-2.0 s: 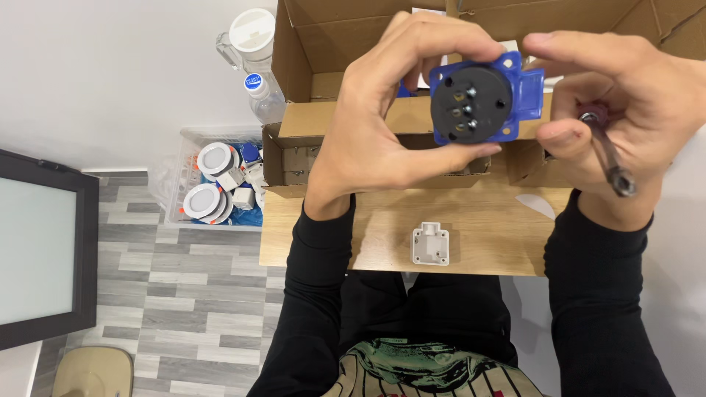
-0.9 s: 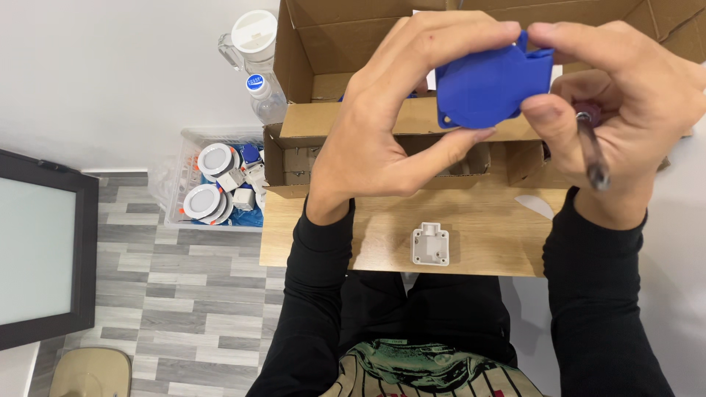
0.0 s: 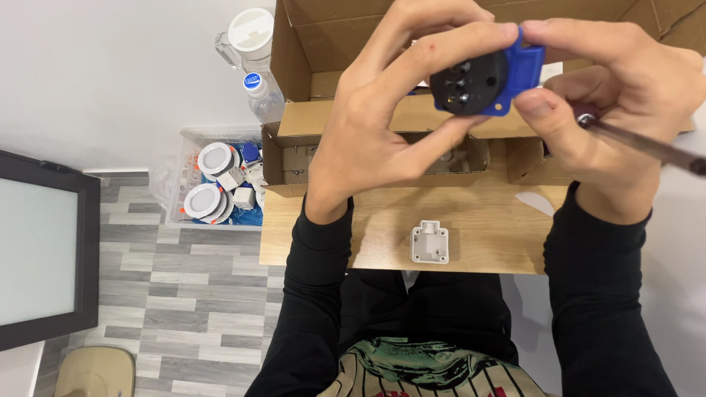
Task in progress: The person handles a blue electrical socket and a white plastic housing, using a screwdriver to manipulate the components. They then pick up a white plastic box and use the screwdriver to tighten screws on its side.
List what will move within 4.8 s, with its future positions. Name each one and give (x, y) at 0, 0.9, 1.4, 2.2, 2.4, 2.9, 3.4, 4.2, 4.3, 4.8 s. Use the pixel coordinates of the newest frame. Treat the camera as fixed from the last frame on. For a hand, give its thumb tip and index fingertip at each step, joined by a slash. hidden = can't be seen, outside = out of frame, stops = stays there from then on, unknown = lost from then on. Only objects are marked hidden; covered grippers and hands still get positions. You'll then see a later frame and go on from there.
blue and black electrical socket: (485, 75) (492, 66) (488, 64) (425, 26) (397, 22) (379, 60) hidden hidden hidden hidden
white plastic socket housing: (430, 243) (430, 243) (430, 243) (430, 243) (430, 243) (432, 221) (433, 199) (486, 146) (495, 141) (517, 151)
orange-handled screwdriver: (601, 128) (605, 121) (605, 125) (505, 190) (460, 227) (447, 228) (482, 216) (558, 210) (562, 209) (573, 212)
left hand: (488, 95)/(505, 31) (493, 99)/(505, 45) (484, 86)/(509, 12) (440, 48)/(420, 5) (420, 32)/(386, 7) (387, 71)/(360, 51) (448, 47)/(431, 46) (474, 225)/(528, 110) (470, 226)/(521, 91) (463, 215)/(494, 113)
right hand: (526, 80)/(542, 24) (542, 61)/(548, 12) (515, 73)/(545, 41) (439, 193)/(427, 160) (449, 248)/(401, 210) (429, 280)/(430, 244) (455, 240)/(419, 188) (468, 199)/(500, 148) (479, 199)/(504, 151) (480, 199)/(534, 151)

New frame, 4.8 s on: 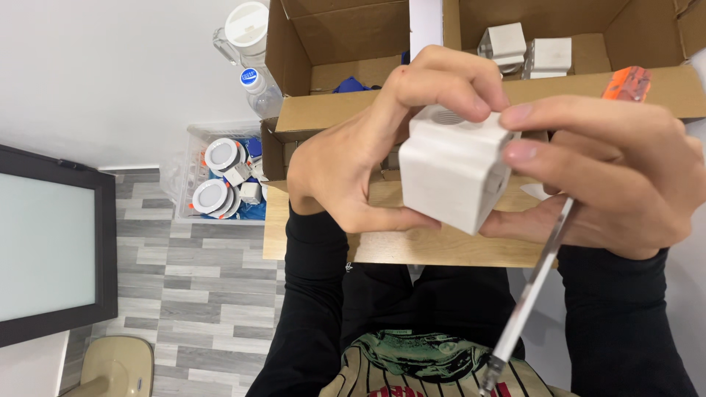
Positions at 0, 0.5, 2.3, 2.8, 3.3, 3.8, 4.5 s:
white plastic socket housing: (455, 169) (486, 156) hidden hidden (521, 157) (449, 238) (427, 220)
orange-handled screwdriver: (568, 210) (583, 181) (553, 147) (513, 175) (488, 192) (471, 204) (471, 204)
thin white plastic piece: (534, 191) (534, 191) (534, 191) (534, 191) (534, 191) (534, 191) (512, 221)
left hand: (450, 215)/(476, 111) (459, 190)/(473, 93) unknown
right hand: (473, 196)/(526, 147) (465, 188)/(546, 91) (537, 143)/(540, 122) (487, 237)/(514, 236) (489, 226)/(485, 197) (576, 225)/(558, 201) (546, 222)/(554, 222)

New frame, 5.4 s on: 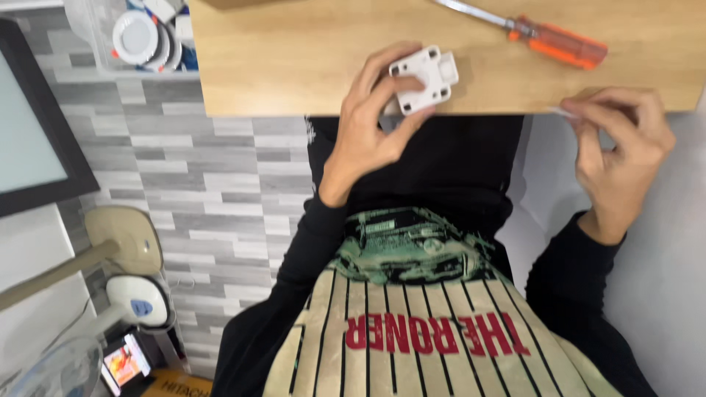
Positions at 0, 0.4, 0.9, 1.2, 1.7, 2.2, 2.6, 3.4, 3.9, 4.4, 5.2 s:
white plastic socket housing: (422, 81) (440, 92) stops
thin white plastic piece: (564, 112) (494, 89) (449, 56) hidden hidden hidden hidden hidden hidden hidden (423, 68)
left hand: (429, 110)/(419, 89) (445, 122)/(440, 101) (458, 117)/(448, 99) (455, 115)/(447, 104) (453, 117)/(444, 105) (443, 109)/(442, 105) stops
right hand: (590, 103)/(567, 102) (511, 107)/(507, 108) (493, 94)/(479, 105) (486, 96)/(475, 102) (494, 89)/(475, 108) (498, 89)/(476, 111) (494, 90)/(476, 110) (490, 94)/(475, 112) (494, 94)/(476, 114) (489, 98)/(476, 111) (477, 107)/(481, 105)

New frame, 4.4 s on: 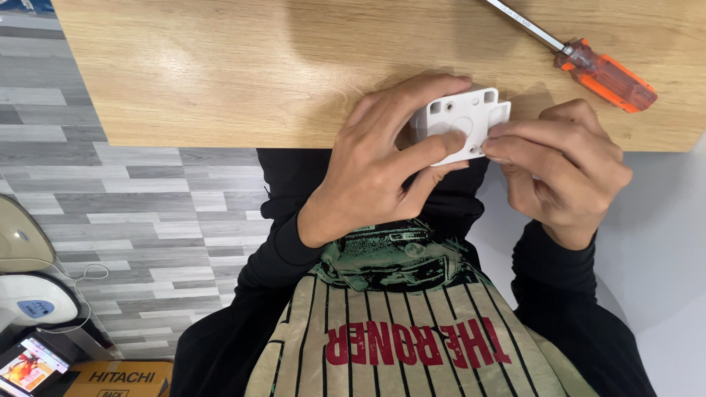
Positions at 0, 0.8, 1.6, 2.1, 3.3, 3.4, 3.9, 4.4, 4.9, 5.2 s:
right hand: (507, 134)/(489, 146) (494, 146)/(496, 140) (499, 136)/(496, 138) stops

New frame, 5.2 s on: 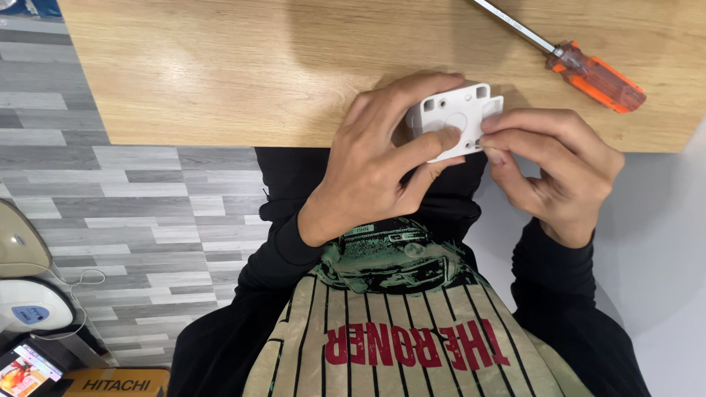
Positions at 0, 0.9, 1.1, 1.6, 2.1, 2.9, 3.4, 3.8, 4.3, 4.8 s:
white plastic socket housing: (455, 122) (454, 121) (454, 120) (454, 120) (454, 120) (461, 130) (465, 132) stops
thin white plastic piece: (487, 148) (484, 147) (485, 148) (487, 144) (486, 144) (502, 143) (519, 154) (552, 139) (514, 143) (504, 146)
left hand: (459, 152)/(450, 140) (458, 150)/(453, 137) (460, 150)/(454, 136) (461, 150)/(455, 135) (467, 152)/(458, 136) (473, 160)/(462, 147) (477, 163)/(464, 149) (471, 171)/(461, 148) (476, 163)/(461, 149) (477, 163)/(462, 150)
right hand: (493, 139)/(489, 137) (490, 144)/(486, 139) (490, 144)/(484, 142) (492, 139)/(491, 135) (493, 139)/(489, 135) (509, 144)/(506, 137) (523, 153)/(533, 147) (546, 143)/(563, 148) (533, 136)/(530, 129) (512, 137)/(516, 141)

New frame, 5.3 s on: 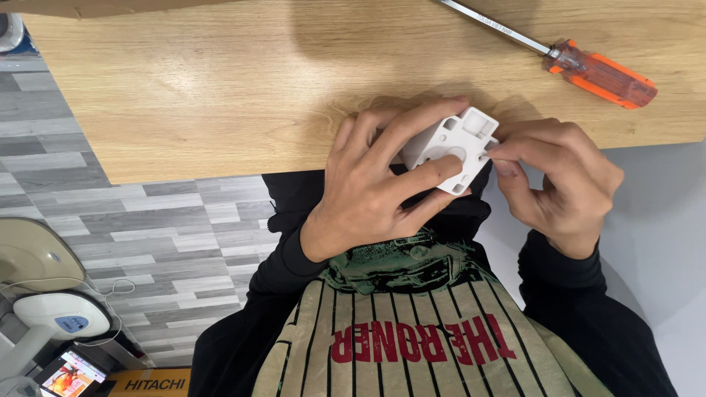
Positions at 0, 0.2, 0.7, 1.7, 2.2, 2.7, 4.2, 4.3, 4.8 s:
left hand: (470, 177)/(452, 166) (469, 174)/(453, 166) (465, 175)/(452, 166) (464, 175)/(452, 166) (465, 173)/(451, 164) (465, 174)/(452, 168) (466, 175)/(450, 163) (465, 175)/(452, 163) (486, 177)/(437, 106)

